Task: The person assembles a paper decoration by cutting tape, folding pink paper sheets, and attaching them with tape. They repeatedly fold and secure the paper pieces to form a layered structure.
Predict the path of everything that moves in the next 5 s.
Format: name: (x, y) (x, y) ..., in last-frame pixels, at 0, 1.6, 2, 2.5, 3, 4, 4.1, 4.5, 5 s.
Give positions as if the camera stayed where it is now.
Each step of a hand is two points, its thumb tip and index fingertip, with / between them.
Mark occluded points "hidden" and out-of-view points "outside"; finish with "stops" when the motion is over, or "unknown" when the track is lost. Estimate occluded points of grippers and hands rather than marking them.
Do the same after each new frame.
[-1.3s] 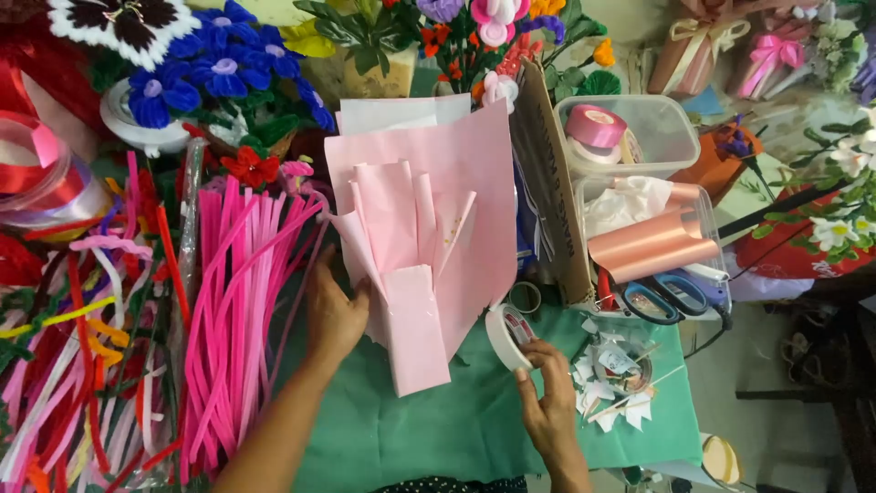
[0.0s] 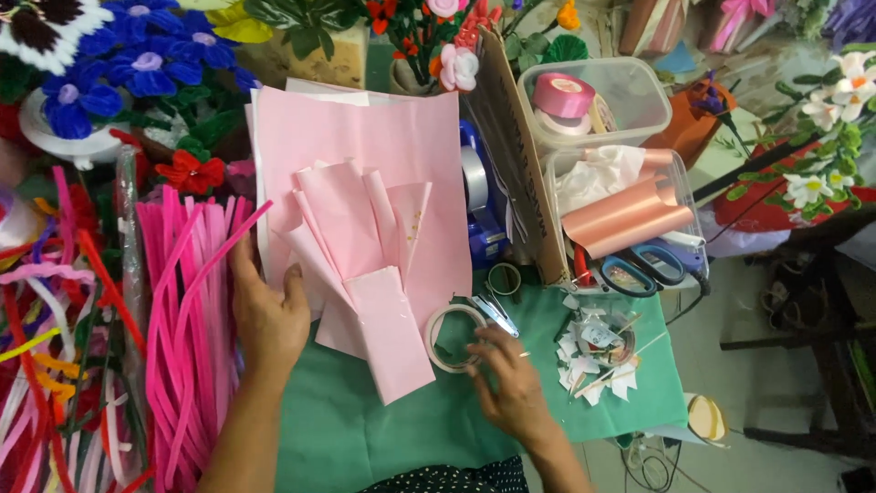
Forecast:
white double-sided tape roll: (456, 338) (474, 336) (403, 338) (373, 335) (399, 367) (379, 327) (376, 328) (354, 347) (342, 369)
blue-handled scissors: (635, 270) hidden (479, 341) (466, 326) (444, 329) stops
left hand: (291, 272)/(243, 228) (476, 373)/(471, 359) (388, 376)/(403, 360) (347, 376)/(376, 366) (376, 418)/(390, 404) (405, 369)/(395, 344) (403, 371)/(394, 336) (389, 390)/(373, 336) (379, 404)/(346, 348)

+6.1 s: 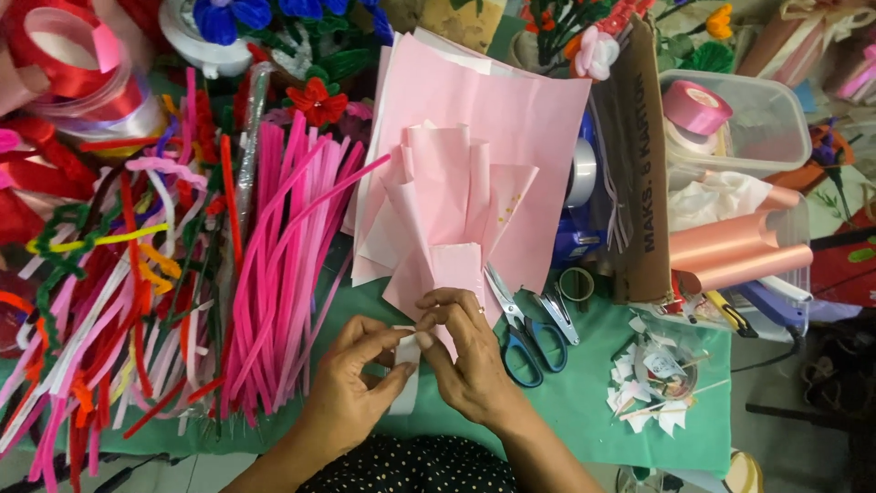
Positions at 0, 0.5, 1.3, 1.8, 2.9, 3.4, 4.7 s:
white double-sided tape roll: (404, 374) (393, 354) (393, 344) (398, 355) (394, 361) (396, 359) (401, 360)
blue-handled scissors: (517, 323) (518, 323) (588, 350) (516, 358) (490, 354) (488, 353) (496, 337)
left hand: (412, 368)/(415, 332) (401, 349)/(402, 312) (397, 333)/(400, 304) (404, 343)/(412, 314) (410, 357)/(422, 327) (407, 352)/(417, 321) (406, 351)/(390, 273)
right hand: (427, 332)/(424, 326) (535, 364)/(549, 341) (604, 394)/(615, 369) (544, 395)/(547, 366) (529, 379)/(536, 363) (533, 377)/(537, 357) (530, 375)/(546, 313)

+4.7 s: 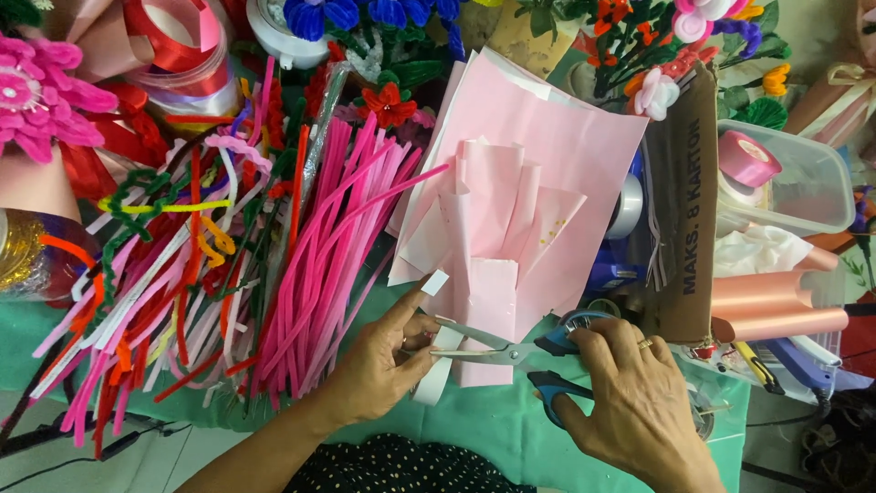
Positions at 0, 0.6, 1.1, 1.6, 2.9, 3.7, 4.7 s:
white double-sided tape roll: (435, 364) (434, 357) (433, 359) (427, 356) (390, 320) (400, 337) (400, 337)
blue-handled scissors: (527, 356) (550, 380) (515, 377) (505, 375) (579, 388) (648, 424) (648, 424)
left hand: (438, 357)/(433, 278) (435, 356)/(418, 274) (436, 365)/(430, 275) (430, 359)/(425, 270) (412, 353)/(427, 294) (457, 384)/(452, 291) (447, 312)/(431, 248)
right hand: (555, 398)/(580, 339) (564, 430)/(584, 384) (531, 421)/(559, 392) (544, 409)/(561, 395) (574, 420)/(593, 416) (499, 361)/(499, 331) (519, 342)/(518, 335)

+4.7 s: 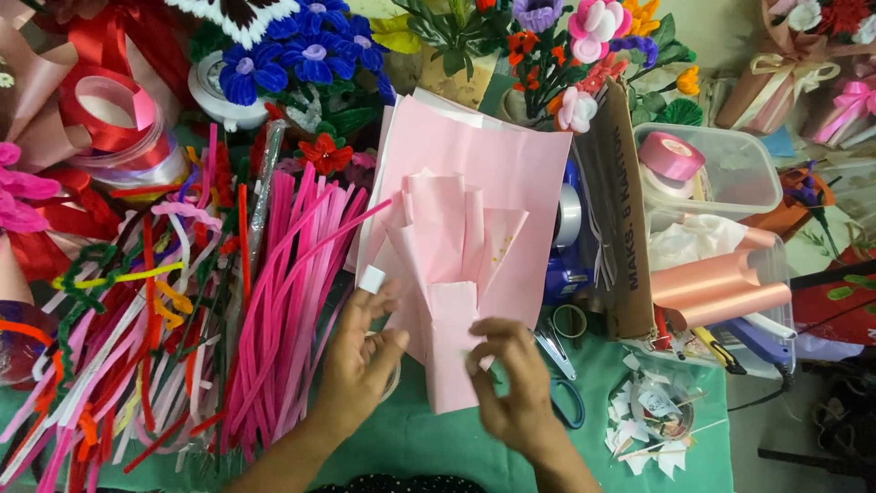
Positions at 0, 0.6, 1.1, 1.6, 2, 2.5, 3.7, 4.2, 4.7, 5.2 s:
folded pink paper bouquet wrapper: (452, 289) (454, 298) (478, 313) (466, 323) (474, 325) (480, 324) (472, 334) stops
left hand: (407, 338)/(386, 279) (417, 331)/(397, 286) (481, 395)/(440, 280) (474, 400)/(422, 290) (473, 383)/(413, 285) (476, 348)/(416, 271) (471, 331)/(436, 260) stops
right hand: (477, 357)/(474, 351) (444, 296)/(462, 244) (511, 330)/(594, 287) (547, 329)/(627, 264) (543, 318)/(604, 259) (534, 322)/(552, 298) (513, 369)/(515, 352) (530, 335)/(528, 343) (520, 326)/(517, 329) (520, 321)/(517, 318)

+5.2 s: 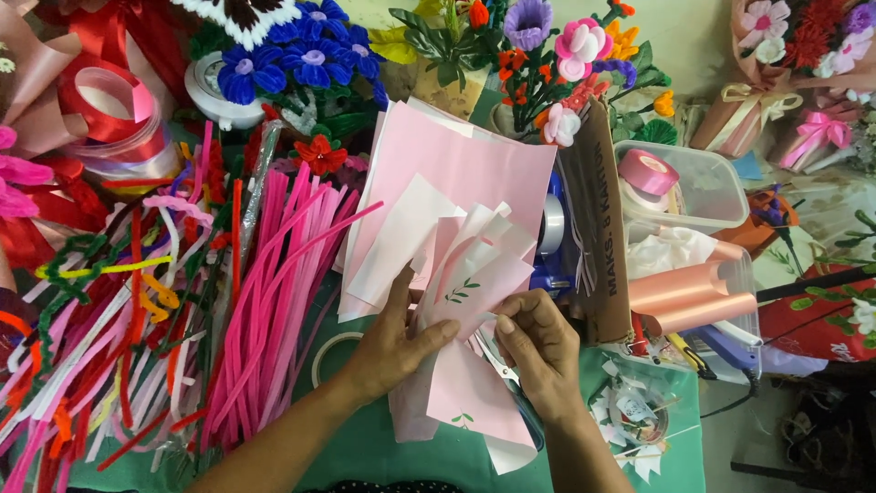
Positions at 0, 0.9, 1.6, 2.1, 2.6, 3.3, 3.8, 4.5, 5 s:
folded pink paper bouquet wrapper: (457, 329) (457, 327) (453, 327) (457, 328) (459, 329) (460, 333) (436, 319) (440, 303) (425, 304)
left hand: (452, 324)/(423, 260) (451, 325)/(430, 263) (447, 324)/(422, 255) (451, 330)/(429, 264) (450, 332)/(423, 263) (438, 390)/(412, 292) (409, 340)/(416, 294) (333, 316)/(270, 264) (405, 303)/(339, 239)
right hand: (503, 320)/(500, 318) (506, 312)/(503, 305) (485, 326)/(508, 284) (478, 310)/(480, 291) (487, 302)/(483, 302) (509, 310)/(489, 312) (462, 395)/(455, 332) (459, 373)/(502, 325) (445, 379)/(478, 319)

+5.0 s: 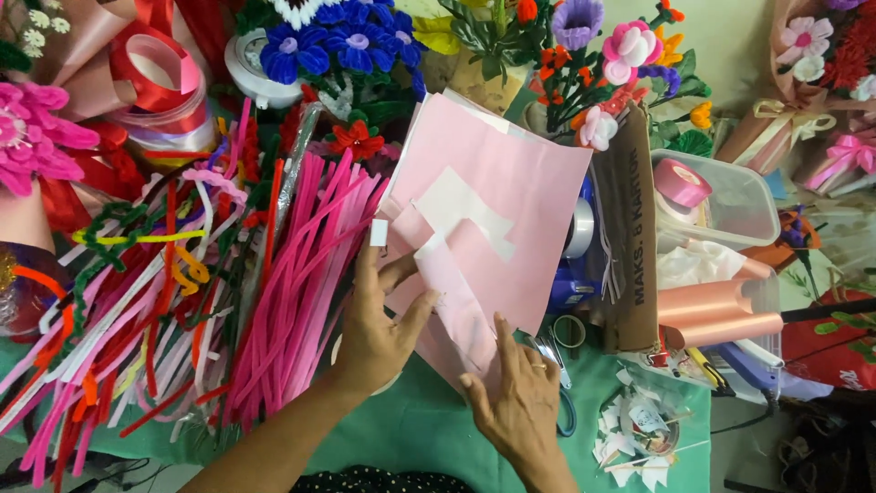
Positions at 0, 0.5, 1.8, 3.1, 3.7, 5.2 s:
folded pink paper bouquet wrapper: (452, 299) (447, 307) (481, 337) stops
left hand: (435, 297)/(375, 227) (441, 307)/(405, 254) (468, 392)/(499, 343) (477, 357)/(496, 323) (486, 360)/(503, 326) (501, 366)/(510, 334)
right hand: (464, 375)/(499, 318) (486, 310)/(503, 254) (534, 388)/(508, 379) (529, 392)/(512, 384) (543, 395)/(523, 382) (531, 342)/(515, 355)

